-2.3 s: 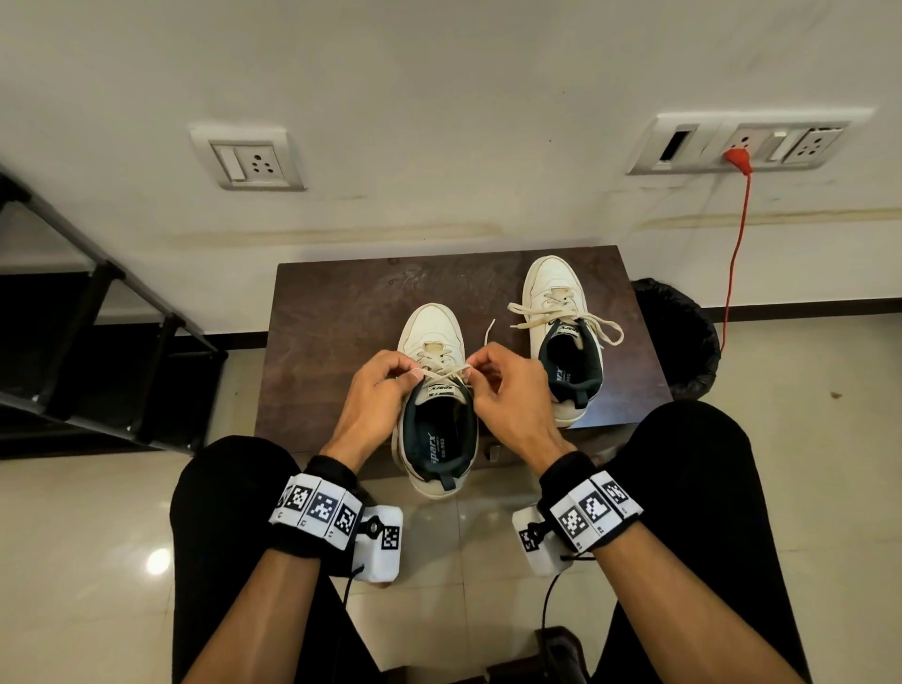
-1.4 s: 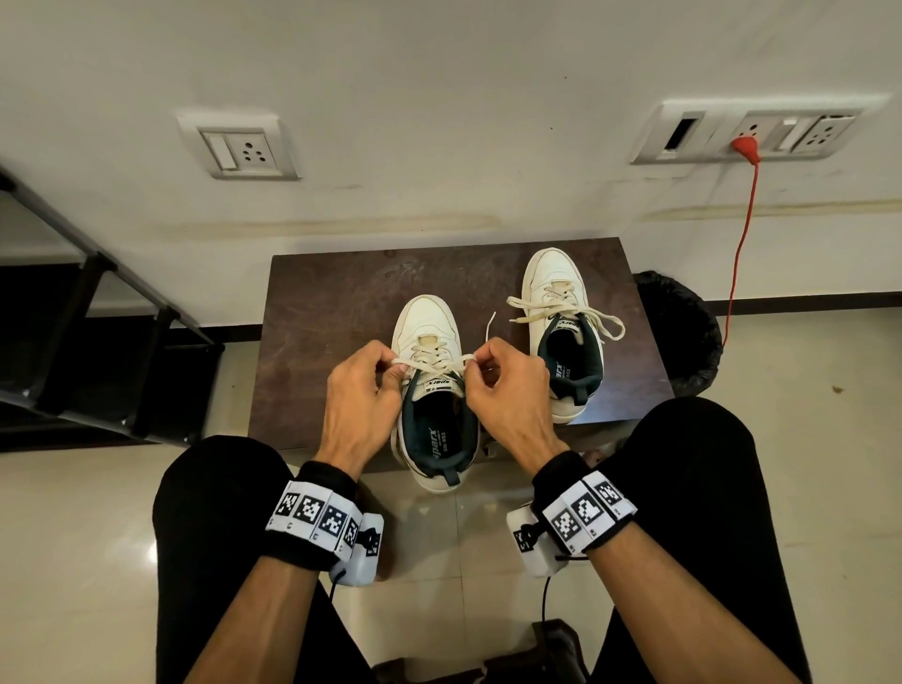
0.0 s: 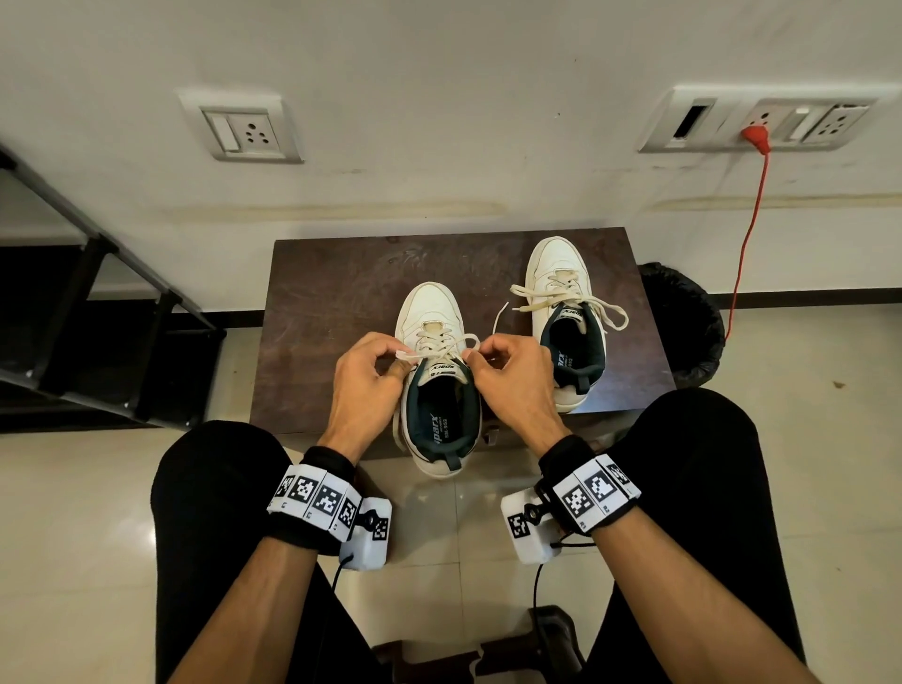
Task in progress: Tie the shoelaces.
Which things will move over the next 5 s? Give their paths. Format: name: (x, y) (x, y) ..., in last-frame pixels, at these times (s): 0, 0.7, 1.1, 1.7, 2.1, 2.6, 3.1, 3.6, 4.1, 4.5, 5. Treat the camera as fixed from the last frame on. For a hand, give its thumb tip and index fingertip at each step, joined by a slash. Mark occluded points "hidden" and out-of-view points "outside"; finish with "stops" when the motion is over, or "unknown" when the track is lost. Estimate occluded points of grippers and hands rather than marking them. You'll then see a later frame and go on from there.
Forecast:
white sneaker with green lining: (435, 375) (437, 380) (436, 383) (434, 379) (434, 377) (427, 376) (433, 373) (435, 384) (435, 419) (440, 431) (444, 401)
left hand: (407, 358)/(414, 355) (390, 365)/(402, 382) (384, 352)/(384, 352) (385, 353)/(395, 357) (411, 353)/(409, 362) (399, 349)/(400, 358) (400, 345)/(397, 359) (395, 339)/(393, 369) (414, 356)/(414, 383) (434, 357)/(433, 384) (433, 395)/(444, 397)
right hand: (467, 349)/(471, 365) (483, 360)/(480, 382) (484, 350)/(493, 369) (486, 358)/(481, 364) (472, 358)/(471, 367) (482, 359)/(481, 366) (489, 348)/(489, 361) (490, 337)/(500, 367) (500, 331)/(457, 324) (422, 376)/(404, 368) (461, 358)/(451, 376)

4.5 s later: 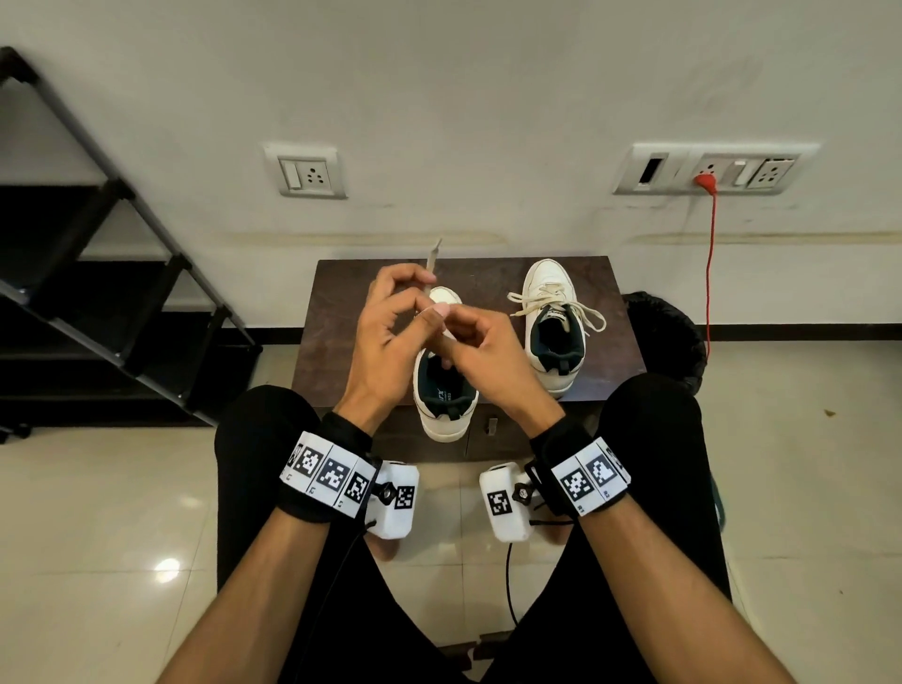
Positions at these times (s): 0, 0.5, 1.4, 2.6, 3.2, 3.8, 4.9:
left hand: (441, 311)/(440, 332) (440, 356)/(449, 359) (444, 334)/(454, 361) (377, 344)/(361, 330) (421, 342)/(426, 341) (409, 343)/(407, 334) (396, 314)/(414, 333)
right hand: (432, 330)/(420, 322) (463, 329)/(454, 343) (477, 341)/(470, 342) (520, 362)/(496, 319) (464, 354)/(474, 345) (474, 355)/(474, 343) (483, 323)/(476, 330)

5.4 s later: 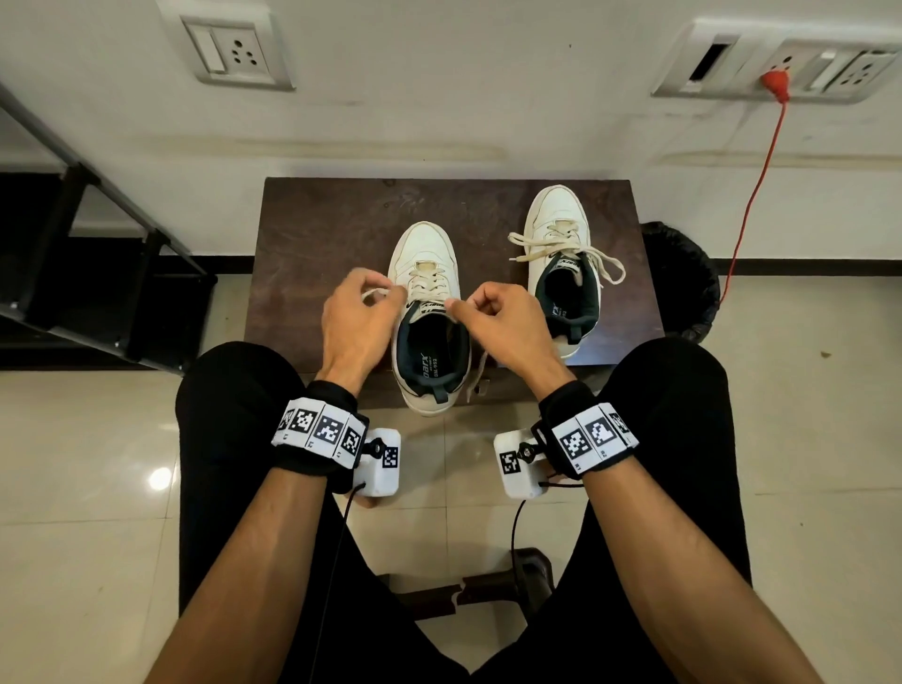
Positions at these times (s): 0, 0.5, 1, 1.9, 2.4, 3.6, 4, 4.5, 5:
left hand: (401, 285)/(393, 289) (400, 289)/(413, 310) (394, 266)/(413, 296) (427, 270)/(436, 297) (434, 276)/(441, 292) (433, 284)/(426, 295) (422, 302)/(421, 290) (428, 300)/(435, 284) (430, 299)/(428, 288)
right hand: (448, 299)/(465, 322) (443, 298)/(444, 323) (462, 255)/(448, 276) (427, 301)/(421, 304) (426, 289)/(421, 297) (436, 284)/(429, 270) (435, 290)/(421, 277) (437, 298)/(427, 287) (446, 291)/(439, 281)

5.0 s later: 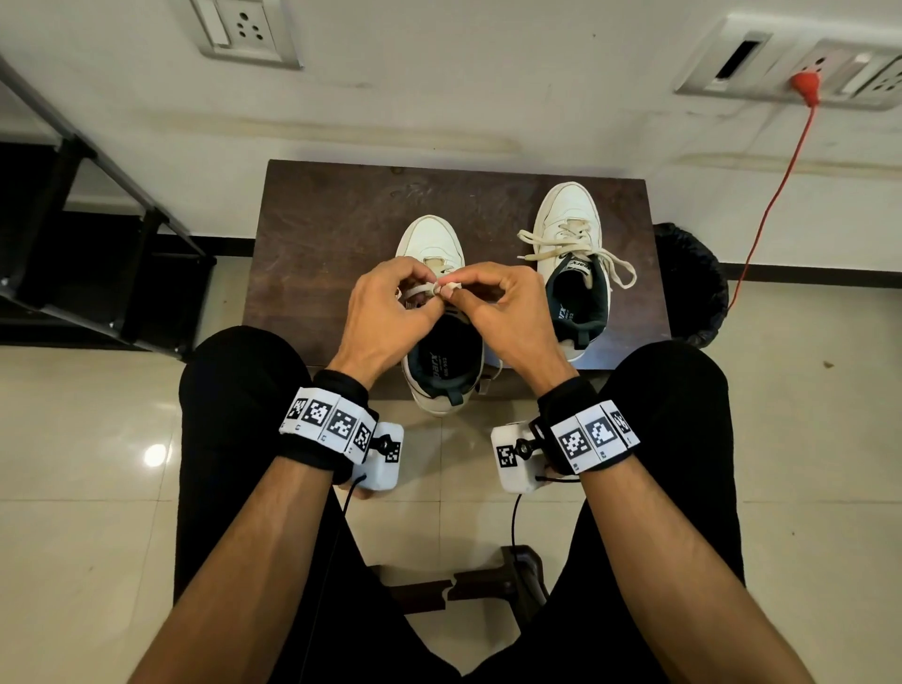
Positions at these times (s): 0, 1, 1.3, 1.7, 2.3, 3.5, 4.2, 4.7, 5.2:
left hand: (435, 297)/(433, 285) (387, 273)/(398, 272) (392, 272)/(403, 274) (384, 265)/(383, 275) (378, 254)/(384, 263) (376, 252)/(383, 250) (389, 242)/(398, 250) stops
right hand: (452, 289)/(445, 278) (493, 296)/(484, 297) (477, 304)/(481, 317) (484, 302)/(483, 323) (484, 259)/(485, 272) (492, 259)/(482, 266) (480, 269)/(468, 271) (483, 270)/(470, 273) (483, 270)/(471, 283)

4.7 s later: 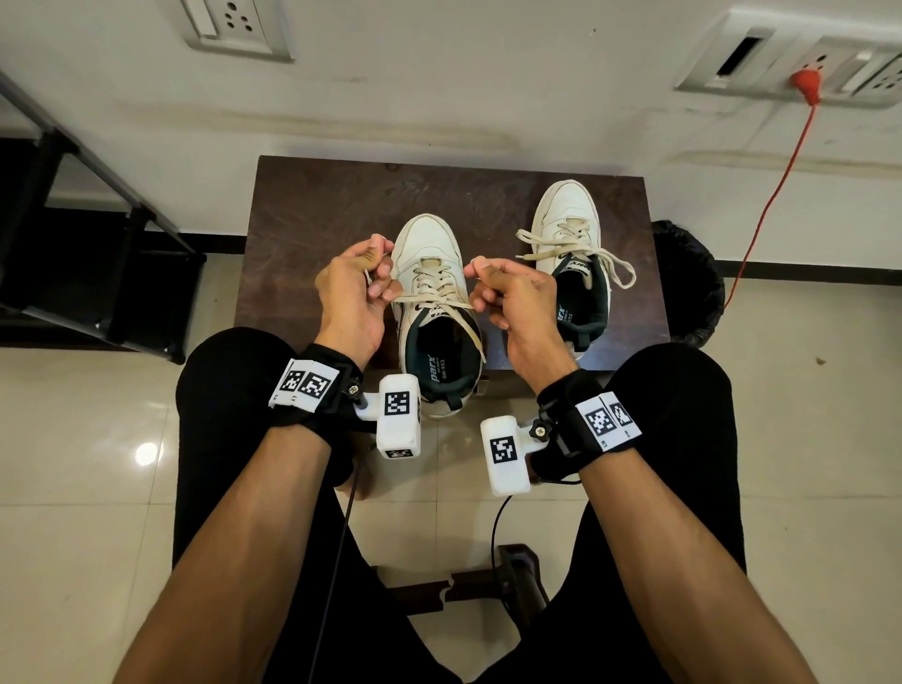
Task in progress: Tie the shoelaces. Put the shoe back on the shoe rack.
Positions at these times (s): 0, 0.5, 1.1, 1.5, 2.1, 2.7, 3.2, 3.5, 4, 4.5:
white sneaker with green lining: (437, 313) (439, 314) (436, 326) (437, 326) (430, 299) (433, 304) (424, 305) (362, 312) (129, 292) (70, 235)
white sneaker with green lining: (572, 264) (572, 264) (572, 264) (574, 274) (537, 313) (531, 311) (512, 331) (488, 300) (354, 232) (232, 199)
left hand: (380, 248)/(390, 251) (381, 246)/(393, 251) (369, 276)/(346, 255) (427, 356)/(398, 329) (397, 322)/(390, 300) (415, 335)/(396, 327) (403, 338)/(391, 343) (325, 340)/(322, 349) (73, 338)/(98, 363) (39, 313)/(64, 322)
right hand: (482, 271)/(469, 274) (481, 272)/(470, 284) (534, 291)/(528, 293) (554, 323)/(570, 301) (518, 379)/(519, 364) (546, 347)/(559, 357) (549, 371)/(545, 384) (535, 346)/(531, 382) (438, 287)/(428, 355) (282, 240)/(294, 273)

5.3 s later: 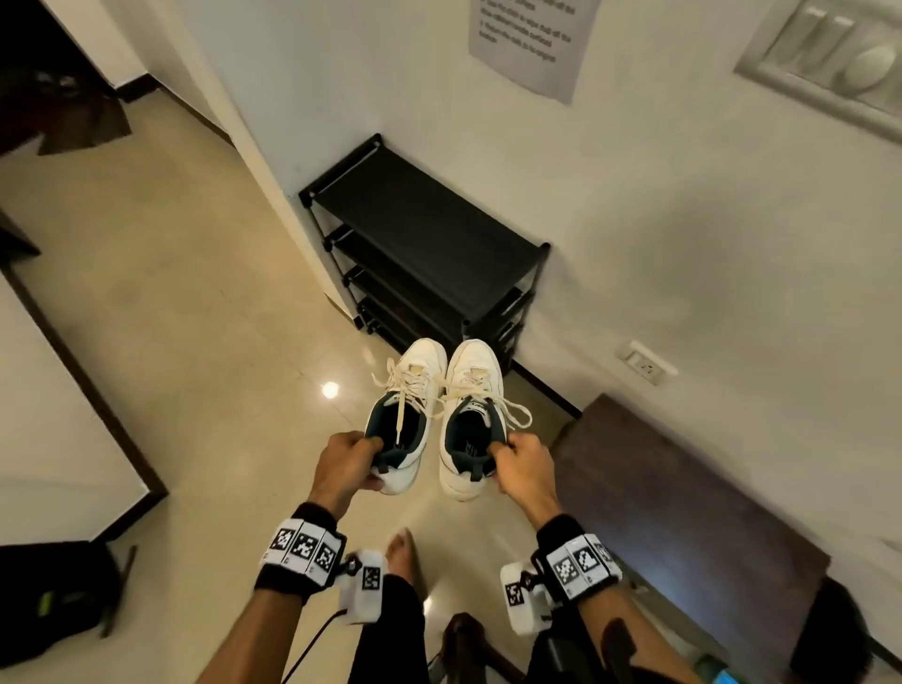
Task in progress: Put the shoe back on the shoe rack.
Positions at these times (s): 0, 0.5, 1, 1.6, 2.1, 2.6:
white sneaker with green lining: (404, 415) (306, 343) (354, 291) (377, 279) hidden hidden
white sneaker with green lining: (472, 416) (368, 361) (391, 310) (407, 302) hidden hidden
left hand: (370, 446)/(377, 456) (280, 358)/(278, 371) (328, 301)/(329, 307) (370, 267)/(374, 265) (380, 264)/(384, 254) (378, 260)/(384, 262)
right hand: (492, 448)/(491, 463) (389, 389)/(378, 401) (398, 335)/(391, 334) (426, 301)/(422, 304) (418, 310)/(424, 318) (415, 311)/(412, 310)

